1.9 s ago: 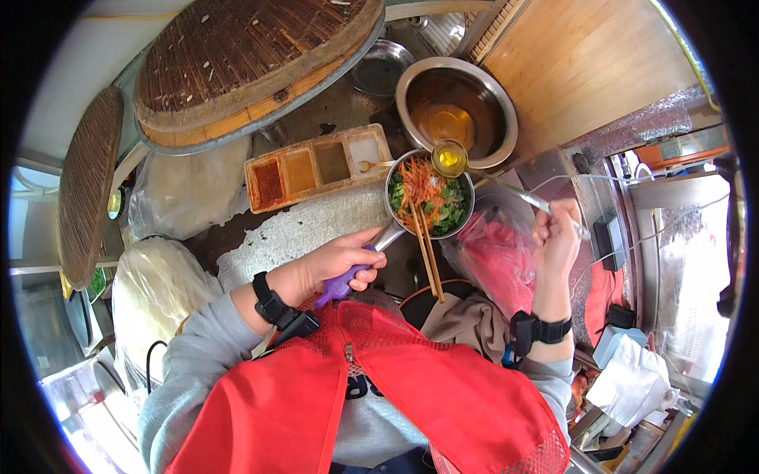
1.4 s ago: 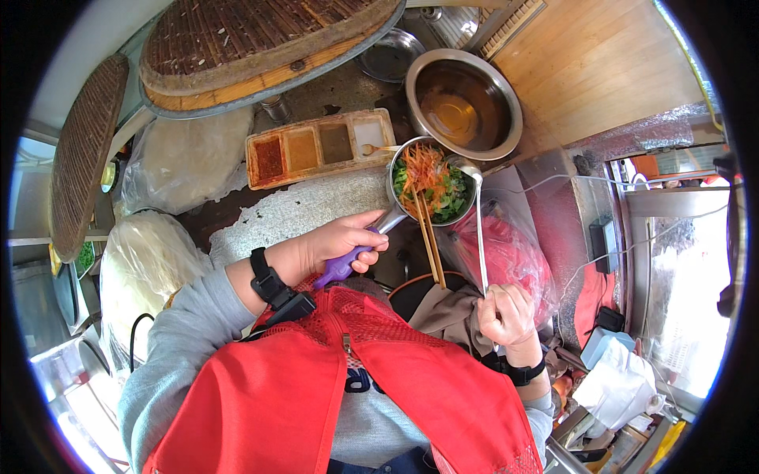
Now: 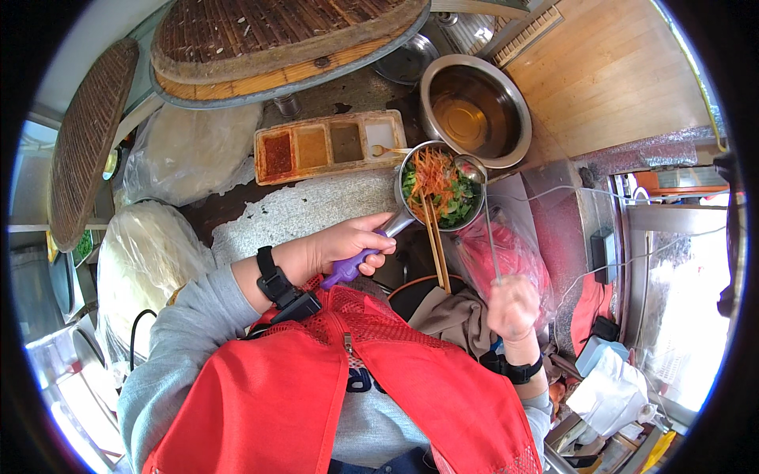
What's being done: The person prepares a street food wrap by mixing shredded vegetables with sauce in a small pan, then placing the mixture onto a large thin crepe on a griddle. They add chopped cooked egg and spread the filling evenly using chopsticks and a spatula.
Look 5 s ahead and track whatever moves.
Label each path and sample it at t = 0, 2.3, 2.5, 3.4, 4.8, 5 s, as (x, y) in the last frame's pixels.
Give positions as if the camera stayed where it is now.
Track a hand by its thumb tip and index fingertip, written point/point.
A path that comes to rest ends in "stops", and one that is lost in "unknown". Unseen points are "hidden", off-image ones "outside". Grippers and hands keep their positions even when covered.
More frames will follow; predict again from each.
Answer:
small steel pan with purple handle: (435, 191) (199, 229) (188, 232) (167, 255) (169, 454) (171, 461)
pair of wooden chopsticks: (436, 245) (275, 206) (266, 207) (241, 215) (136, 418) (134, 411)
left hand: (393, 244)/(407, 225) (216, 317)/(219, 277) (206, 315)/(211, 277) (194, 343)/(199, 299) (203, 467)/(192, 453) (198, 469)/(189, 457)
right hand: (497, 284)/(503, 295) (233, 206)/(239, 215) (211, 214)/(220, 220) (196, 236)/(207, 242) (142, 452)/(142, 450) (139, 442)/(140, 439)

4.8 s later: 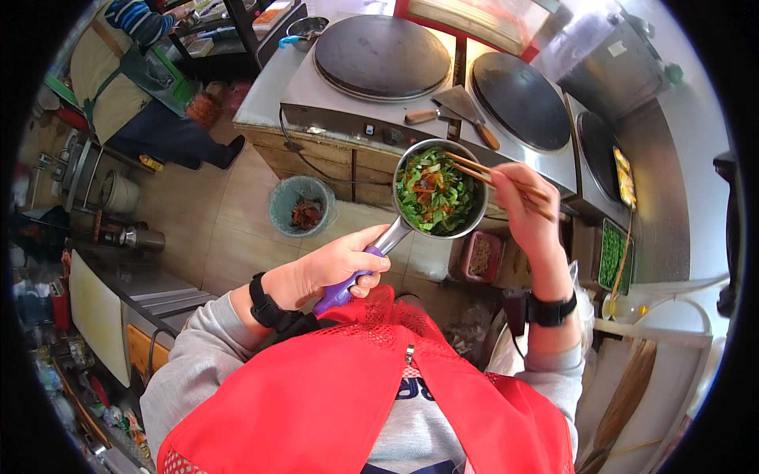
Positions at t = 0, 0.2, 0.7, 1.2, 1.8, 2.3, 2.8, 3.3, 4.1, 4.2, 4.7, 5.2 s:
small steel pan with purple handle: (436, 193) (408, 140) (400, 60) (392, 40) (389, 23) (386, 22) (377, 29) (377, 28) (378, 18) stops
pair of wooden chopsticks: (499, 184) (483, 139) (459, 88) (435, 45) (419, 27) (418, 22) (427, 27) (430, 22) (399, 18) (416, 23) (403, 21) (402, 23)
left hand: (388, 264)/(402, 232) (376, 213)/(385, 184) (400, 111)/(395, 99) (383, 74)/(384, 71) (372, 56)/(379, 53) (367, 50)/(373, 51) (365, 59)/(368, 59) (365, 58)/(368, 58) (360, 51)/(369, 47) (364, 59)/(372, 54) stops
right hand: (499, 181)/(499, 184) (475, 127)/(477, 136) (476, 71)/(469, 79) (424, 38)/(427, 46) (422, 18)/(422, 26) (417, 13)/(420, 21) (417, 17)/(420, 24) (424, 13)/(425, 20) (414, 26)/(411, 20) (415, 29)/(409, 23) (411, 18)/(407, 17) (411, 21)/(410, 23)

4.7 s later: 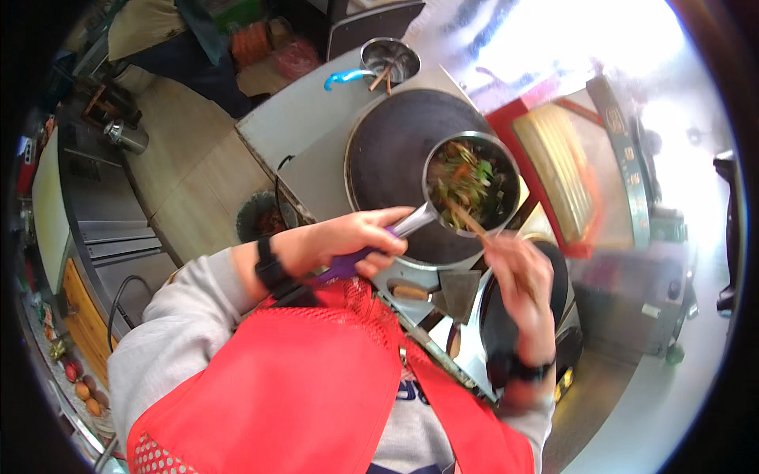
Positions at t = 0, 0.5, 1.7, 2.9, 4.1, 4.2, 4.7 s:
small steel pan with purple handle: (466, 187) (468, 190) (471, 180) (471, 184) (453, 172) (460, 172) (449, 186)
pair of wooden chopsticks: (489, 243) (490, 226) (494, 215) (498, 218) (483, 234) (474, 233) (498, 236)
left hand: (402, 243)/(426, 216) (398, 248)/(427, 219) (397, 237)/(420, 208) (396, 244)/(419, 212) (401, 245)/(407, 203) (406, 248)/(415, 205) (404, 254)/(418, 218)
right hand: (501, 249)/(498, 243) (501, 236)/(497, 236) (493, 227)/(493, 221) (494, 232)/(496, 227) (505, 233)/(493, 233) (498, 237)/(487, 236) (507, 224)/(498, 226)

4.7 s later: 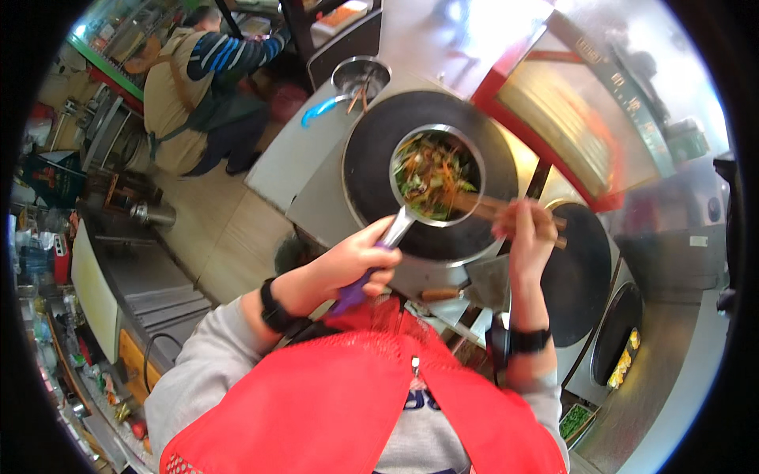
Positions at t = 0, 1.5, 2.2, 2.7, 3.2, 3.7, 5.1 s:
small steel pan with purple handle: (434, 179) (429, 168) (426, 188) (440, 188) (427, 187) (455, 185) (453, 182)
pair of wooden chopsticks: (504, 213) (484, 212) (512, 213) (510, 193) (507, 176) (495, 205) (508, 202)
left hand: (407, 257)/(417, 219) (393, 258)/(404, 215) (397, 267)/(410, 226) (387, 269)/(404, 229) (376, 261)/(390, 225) (404, 266)/(417, 229) (394, 262)/(421, 223)
right hand: (509, 198)/(501, 203) (510, 203)/(499, 208) (505, 193)/(498, 204) (505, 186)/(500, 193) (509, 156)/(508, 172) (516, 207)/(508, 211) (503, 218)/(501, 216)

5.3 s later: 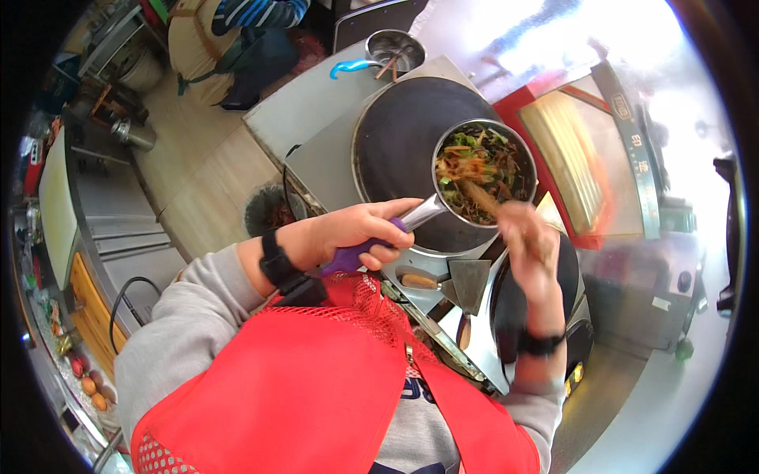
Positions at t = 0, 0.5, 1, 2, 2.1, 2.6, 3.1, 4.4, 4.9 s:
small steel pan with purple handle: (479, 177) (477, 171) (475, 172) (435, 155) (443, 146) (279, 90) (289, 112) hidden hidden
pair of wooden chopsticks: (504, 217) (515, 209) (517, 201) (494, 207) (469, 181) (297, 134) stops
metal spatula with wooden handle: (468, 289) (468, 289) (468, 289) (468, 289) (468, 289) (468, 289) (464, 289) (566, 388) (568, 385)
metal spatula with wooden handle: (439, 286) (439, 286) (439, 286) (439, 286) (439, 286) (439, 286) (439, 286) (581, 347) (575, 369)
left hand: (398, 236)/(424, 207) (398, 231)/(428, 201) (404, 233)/(428, 202) (375, 219)/(399, 191) (371, 215)/(399, 186) (216, 177)/(235, 139) (239, 152)/(253, 139) (566, 346)/(577, 340) (568, 367)/(573, 359)
right hand: (509, 228)/(507, 224) (517, 217)/(518, 210) (522, 215)/(521, 212) (482, 205)/(483, 202) (469, 187)/(470, 181) (359, 229)/(356, 177) (448, 340)/(471, 328) (556, 383)/(551, 385) (556, 376)/(551, 379)

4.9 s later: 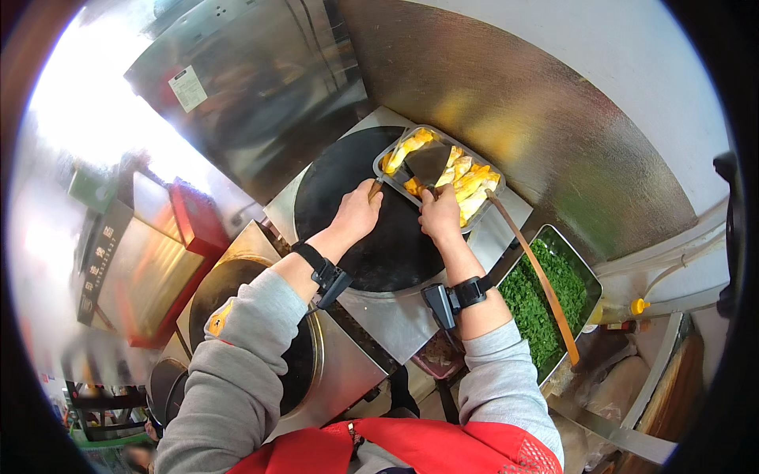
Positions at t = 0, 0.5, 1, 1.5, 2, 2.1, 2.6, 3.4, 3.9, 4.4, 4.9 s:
metal spatula with wooden handle: (428, 167) (507, 207) (472, 188) (453, 193) (250, 248) (197, 315) (179, 437) (167, 431) (168, 437) (172, 445) (170, 445)
metal spatula with wooden handle: (389, 169) (432, 187) (425, 187) (423, 195) (231, 259) (192, 325) (192, 437) (213, 449) (217, 449) (218, 451) (221, 458)
strip of cooked yellow egg: (427, 175) (427, 175) (427, 175) (442, 168) (252, 208) (201, 276) (196, 410) stops
left hand: (380, 195)/(372, 181) (409, 231)/(407, 209) (410, 223)/(420, 223) (415, 222)/(425, 224) (248, 312)/(263, 295) (213, 363)/(220, 349) (206, 456)/(208, 452) (225, 469)/(229, 467) (228, 472)/(231, 469) (227, 473)/(231, 470) outside
right hand: (421, 192)/(431, 194) (505, 242)/(514, 237) (468, 234)/(479, 225) (465, 249)/(470, 228) (323, 296)/(307, 278) (267, 338)/(247, 325) (202, 431)/(192, 428) (165, 417)/(166, 411) (170, 426)/(170, 420) (174, 436)/(176, 431) (175, 439)/(173, 432)

